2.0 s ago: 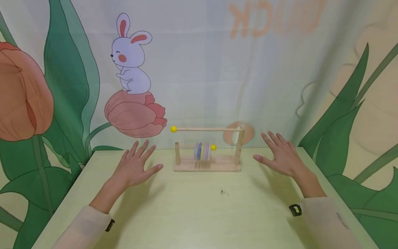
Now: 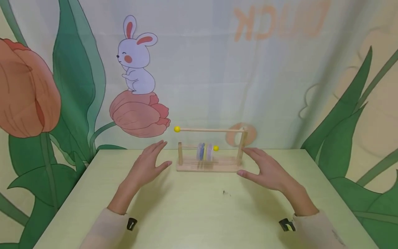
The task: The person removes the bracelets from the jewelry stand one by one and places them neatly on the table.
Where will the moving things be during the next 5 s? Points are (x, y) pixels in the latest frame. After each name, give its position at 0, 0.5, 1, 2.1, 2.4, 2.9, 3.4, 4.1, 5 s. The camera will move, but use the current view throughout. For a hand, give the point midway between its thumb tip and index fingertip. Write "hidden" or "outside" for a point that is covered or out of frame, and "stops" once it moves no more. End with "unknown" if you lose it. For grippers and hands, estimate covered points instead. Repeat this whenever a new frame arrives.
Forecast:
left hand: (171, 151) (182, 143) stops
right hand: (237, 157) (219, 153) (211, 150) stops

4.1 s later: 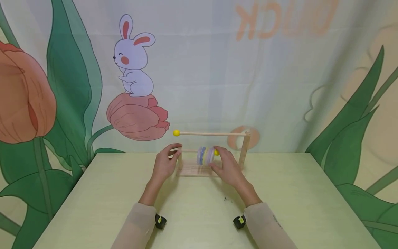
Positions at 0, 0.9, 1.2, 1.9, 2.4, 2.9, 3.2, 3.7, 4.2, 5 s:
white translucent bangle: (211, 157) (213, 157) (214, 157) (220, 159) (201, 185) (187, 190) (187, 189) (187, 190) stops
right hand: (211, 153) (212, 152) (213, 152) (219, 155) (201, 175) (188, 182) (189, 181) (190, 183) (190, 186) (190, 186)

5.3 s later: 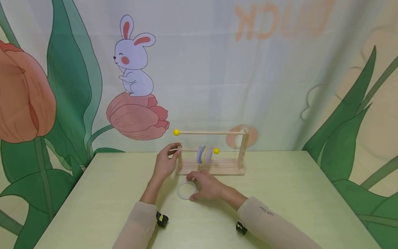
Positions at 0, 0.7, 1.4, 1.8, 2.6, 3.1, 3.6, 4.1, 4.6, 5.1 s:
right hand: (190, 185) (190, 184) (192, 181) (196, 170) (207, 149) (207, 150) (207, 151) (207, 151) (209, 150) (214, 151)

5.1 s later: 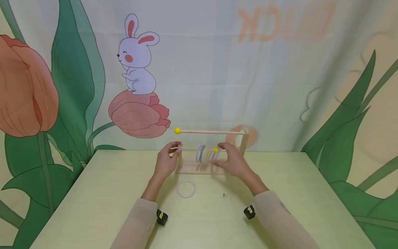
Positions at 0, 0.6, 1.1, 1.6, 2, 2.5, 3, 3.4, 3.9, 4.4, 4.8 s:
lavender bangle: (215, 155) (217, 164) (204, 180) (204, 185) (205, 185) (205, 187) (205, 188) stops
right hand: (214, 151) (216, 159) (204, 173) (203, 178) (204, 179) (205, 181) (205, 182) stops

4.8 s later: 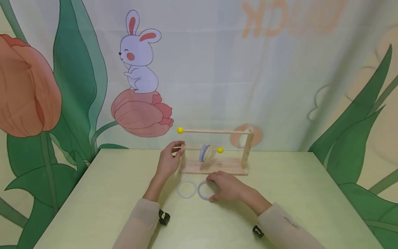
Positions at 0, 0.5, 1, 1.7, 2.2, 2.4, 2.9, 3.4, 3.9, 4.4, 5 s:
right hand: (208, 185) (208, 185) (208, 182) (213, 157) (217, 150) (216, 150) (209, 148) stops

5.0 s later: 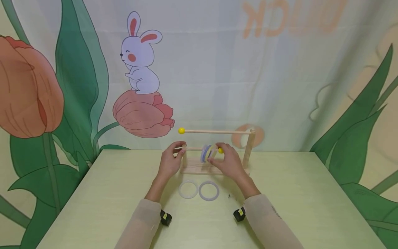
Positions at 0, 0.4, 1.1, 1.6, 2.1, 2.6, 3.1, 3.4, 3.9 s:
pale pink bangle: (213, 154) (218, 156) (224, 165) (226, 179) (228, 186) (229, 188) stops
right hand: (211, 149) (216, 150) (221, 159) (224, 171) (226, 178) (227, 181) (227, 184) stops

